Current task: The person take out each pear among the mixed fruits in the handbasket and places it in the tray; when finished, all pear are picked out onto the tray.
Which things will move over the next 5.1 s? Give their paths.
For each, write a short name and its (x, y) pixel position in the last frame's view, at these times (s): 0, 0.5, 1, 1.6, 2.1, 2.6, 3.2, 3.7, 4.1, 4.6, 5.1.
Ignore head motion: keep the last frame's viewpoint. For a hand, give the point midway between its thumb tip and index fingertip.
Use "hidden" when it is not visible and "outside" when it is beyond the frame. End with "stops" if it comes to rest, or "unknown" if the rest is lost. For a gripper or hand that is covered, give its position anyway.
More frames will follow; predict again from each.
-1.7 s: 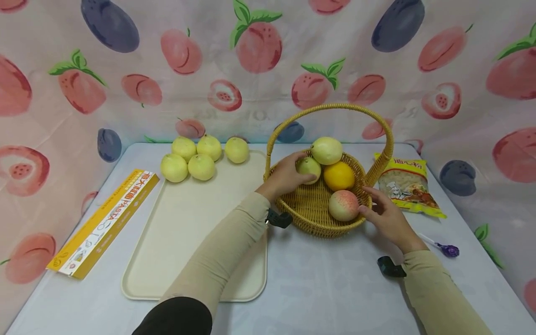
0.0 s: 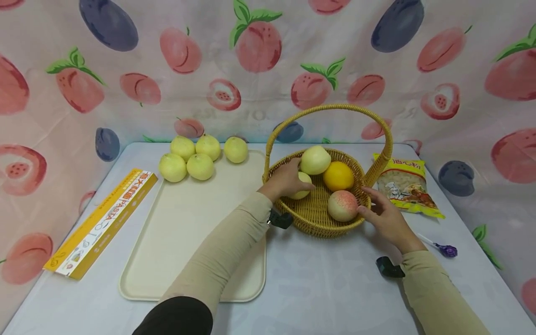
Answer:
pale yellow-green pear: (299, 185) (300, 186) (303, 183) (301, 191) (286, 192) (283, 192) (287, 191) (287, 192) (279, 189) (254, 185) (235, 178)
pale yellow-green pear: (315, 160) (312, 164) (310, 173) stops
left hand: (309, 173) (311, 180) (315, 179) (311, 187) (298, 192) (298, 192) (301, 192) (293, 193) (284, 189) (260, 183) (240, 176)

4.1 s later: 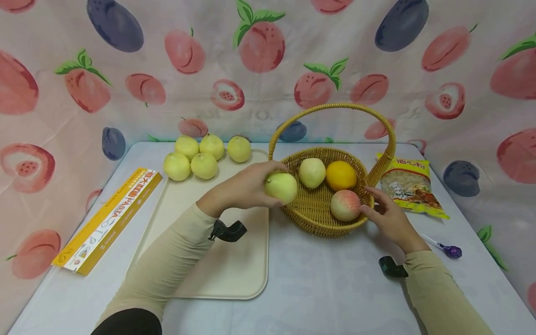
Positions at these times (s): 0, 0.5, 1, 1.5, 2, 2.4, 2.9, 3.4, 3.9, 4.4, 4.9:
pale yellow-green pear: (281, 188) (256, 184) (238, 177) (235, 171) (237, 168) stops
left hand: (286, 188) (262, 182) (243, 175) (241, 167) (241, 163) (241, 164) (239, 161) (237, 158) (238, 155) (247, 156) (268, 165)

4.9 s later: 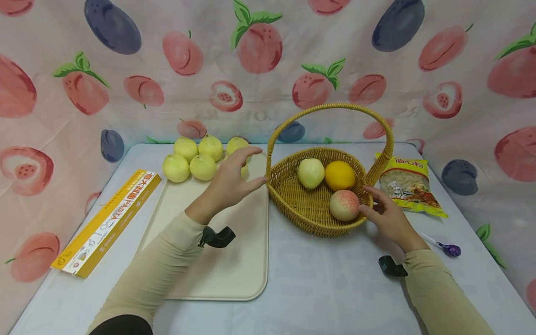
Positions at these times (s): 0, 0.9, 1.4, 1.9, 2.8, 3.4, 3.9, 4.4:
pale yellow-green pear: (311, 173) (311, 173) (312, 173) (312, 172) (312, 172) (314, 176) (316, 184) (317, 184)
left hand: (266, 165) (310, 179) (318, 174) (319, 174) (317, 173) (318, 176) (321, 184) (321, 182)

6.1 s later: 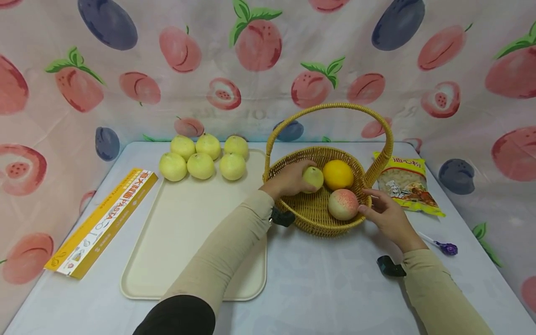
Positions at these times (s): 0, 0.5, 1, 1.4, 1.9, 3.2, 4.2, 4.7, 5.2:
pale yellow-green pear: (312, 180) (315, 178) (318, 175) (310, 185) (282, 197) (216, 198) (193, 194) (192, 191) (192, 188)
left hand: (318, 176) (321, 176) (324, 172) (316, 182) (286, 197) (220, 195) (198, 189) (194, 185) (193, 182)

